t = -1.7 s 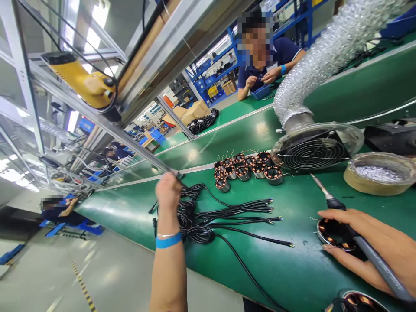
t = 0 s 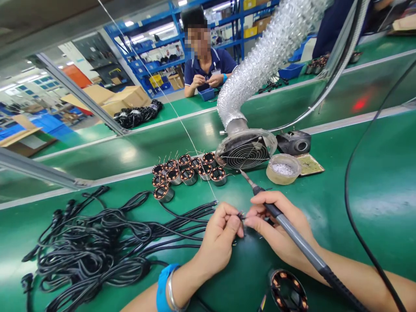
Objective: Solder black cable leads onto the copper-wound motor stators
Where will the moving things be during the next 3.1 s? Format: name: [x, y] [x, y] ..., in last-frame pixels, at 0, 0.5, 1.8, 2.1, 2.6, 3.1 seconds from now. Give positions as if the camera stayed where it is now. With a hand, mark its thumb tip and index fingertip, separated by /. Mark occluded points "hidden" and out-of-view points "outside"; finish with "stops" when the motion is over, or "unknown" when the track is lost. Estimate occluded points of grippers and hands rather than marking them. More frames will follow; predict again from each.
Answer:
grey soldering iron: [282, 219] [276, 226] [285, 220] [282, 220] [277, 220] [327, 222]
thin solder wire: [177, 115] [177, 121] [184, 126] [182, 131] [181, 131] [179, 137]
right hand: [248, 217]/[251, 203] [249, 218]/[247, 203] [259, 209]/[252, 204] [260, 210]/[251, 200] [255, 210]/[248, 208] [296, 216]/[285, 209]

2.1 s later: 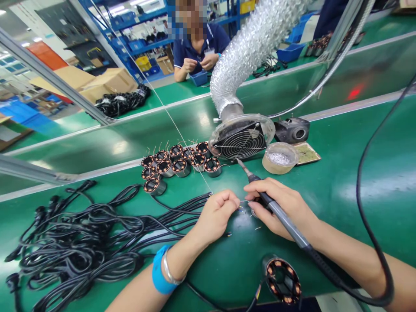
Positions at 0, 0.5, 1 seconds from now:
grey soldering iron: [278, 211] [273, 211] [327, 214]
right hand: [256, 201]/[246, 192] [251, 201]/[243, 200] [294, 208]/[283, 201]

